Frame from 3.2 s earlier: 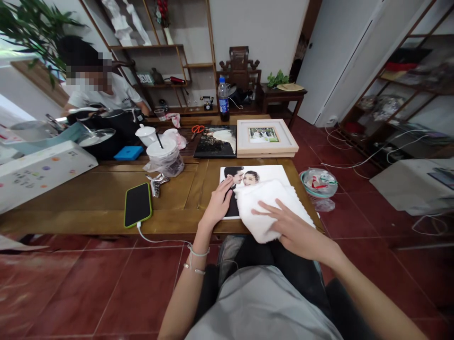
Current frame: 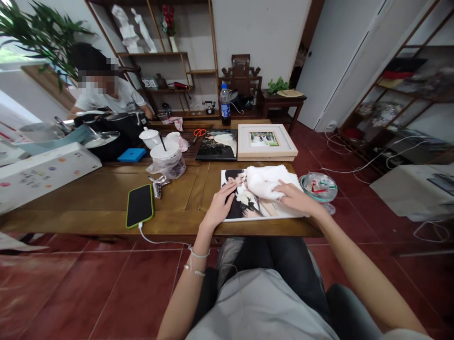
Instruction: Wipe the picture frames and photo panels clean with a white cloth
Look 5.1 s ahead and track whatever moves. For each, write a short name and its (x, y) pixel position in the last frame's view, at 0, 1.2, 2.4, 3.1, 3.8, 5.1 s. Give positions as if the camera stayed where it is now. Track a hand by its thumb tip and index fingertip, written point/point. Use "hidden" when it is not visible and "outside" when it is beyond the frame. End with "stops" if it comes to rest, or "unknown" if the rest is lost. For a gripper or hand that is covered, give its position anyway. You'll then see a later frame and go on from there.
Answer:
white cloth: (271, 183) (273, 195) (273, 196) (274, 185) (268, 181) (272, 210)
right hand: (284, 198)/(268, 193) (292, 212)/(277, 209) (295, 217)/(276, 216) (287, 204)/(272, 202) (283, 196)/(268, 193) (297, 234)/(276, 233)

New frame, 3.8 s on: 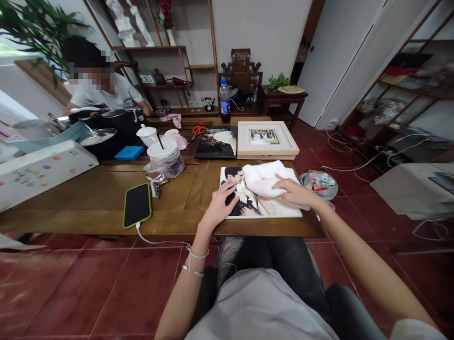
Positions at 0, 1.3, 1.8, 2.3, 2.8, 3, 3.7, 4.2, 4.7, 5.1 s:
white cloth: (268, 179) (272, 209) (264, 170) (278, 217) (259, 173) (258, 171) (279, 201) (255, 204) (279, 203) (243, 170)
left hand: (239, 196)/(242, 185) (236, 194)/(239, 184) (236, 194)/(239, 185) (236, 194)/(240, 186) (236, 194)/(240, 185) (236, 193)/(239, 182) (233, 192)/(239, 184) (231, 189)/(235, 178) (235, 192)/(240, 184) (235, 193)/(239, 185)
right hand: (284, 196)/(268, 192) (298, 234)/(276, 234) (268, 184)/(253, 181) (298, 245)/(276, 247) (265, 190)/(249, 188) (261, 186)/(245, 185) (301, 220)/(281, 218) (252, 226)/(237, 227) (296, 227)/(274, 221) (246, 180)/(234, 180)

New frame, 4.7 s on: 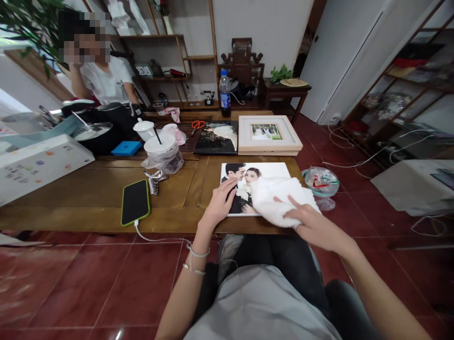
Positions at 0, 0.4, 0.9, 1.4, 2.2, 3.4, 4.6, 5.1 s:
white cloth: (282, 201) (244, 166) (271, 166) (280, 200) (275, 164) (278, 167) (272, 167) (272, 193)
right hand: (300, 226)/(277, 219) (247, 177)/(235, 177) (278, 179)/(265, 175) (295, 227)/(273, 224) (282, 180)/(266, 179) (282, 182)/(266, 180) (269, 184)/(256, 177) (280, 217)/(260, 216)

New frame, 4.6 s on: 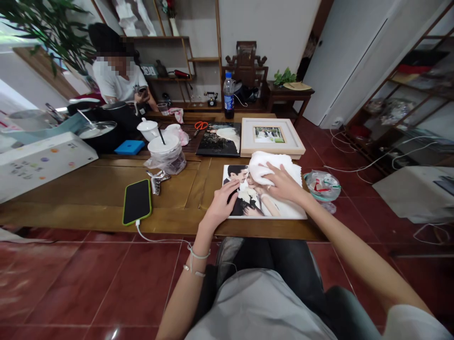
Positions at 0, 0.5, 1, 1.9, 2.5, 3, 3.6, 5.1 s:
white cloth: (274, 170) (274, 196) (271, 194) (273, 214) (268, 176) (268, 219) (269, 175) (279, 164)
right hand: (271, 187)/(258, 180) (281, 221)/(261, 219) (282, 216)/(265, 212) (288, 241)/(268, 241) (265, 195)/(252, 189) (292, 247)/(268, 250) (261, 180)/(252, 176) (294, 188)/(275, 187)

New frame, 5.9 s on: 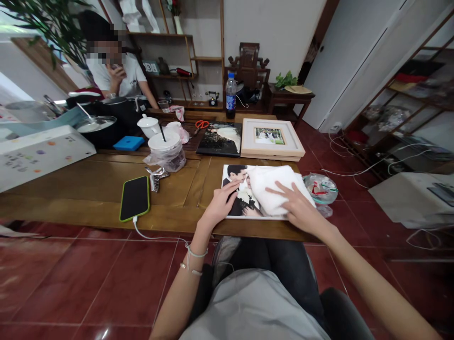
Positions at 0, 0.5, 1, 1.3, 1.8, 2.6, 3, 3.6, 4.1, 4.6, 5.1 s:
white cloth: (277, 190) (276, 181) (276, 207) (275, 174) (273, 183) (270, 178) (271, 180) (269, 204) (271, 172) (272, 216) (287, 178)
right hand: (295, 213)/(272, 212) (281, 204)/(267, 203) (291, 236)/(272, 235) (276, 192)/(265, 187) (274, 206)/(260, 204) (271, 192)/(261, 191) (269, 198)/(257, 195) (280, 228)/(268, 227) (265, 188)/(252, 182) (292, 245)/(267, 247) (283, 196)/(271, 189)

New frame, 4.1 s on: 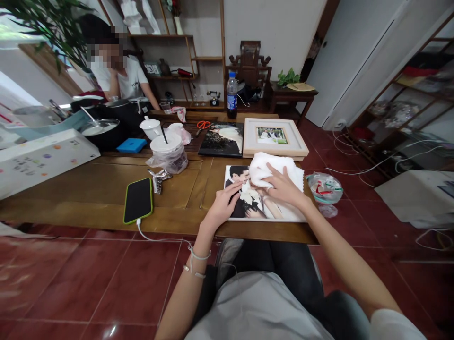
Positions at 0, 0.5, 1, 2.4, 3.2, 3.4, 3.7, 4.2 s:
white cloth: (275, 173) (276, 219) (291, 179) (245, 169) (281, 200) (279, 222) (278, 192) (280, 176)
right hand: (269, 189)/(256, 183) (297, 248)/(272, 250) (287, 197)/(275, 190) (248, 182)/(238, 185) (298, 227)/(280, 228) (307, 250)/(277, 250) (298, 212)/(284, 213) (285, 195)/(271, 193)

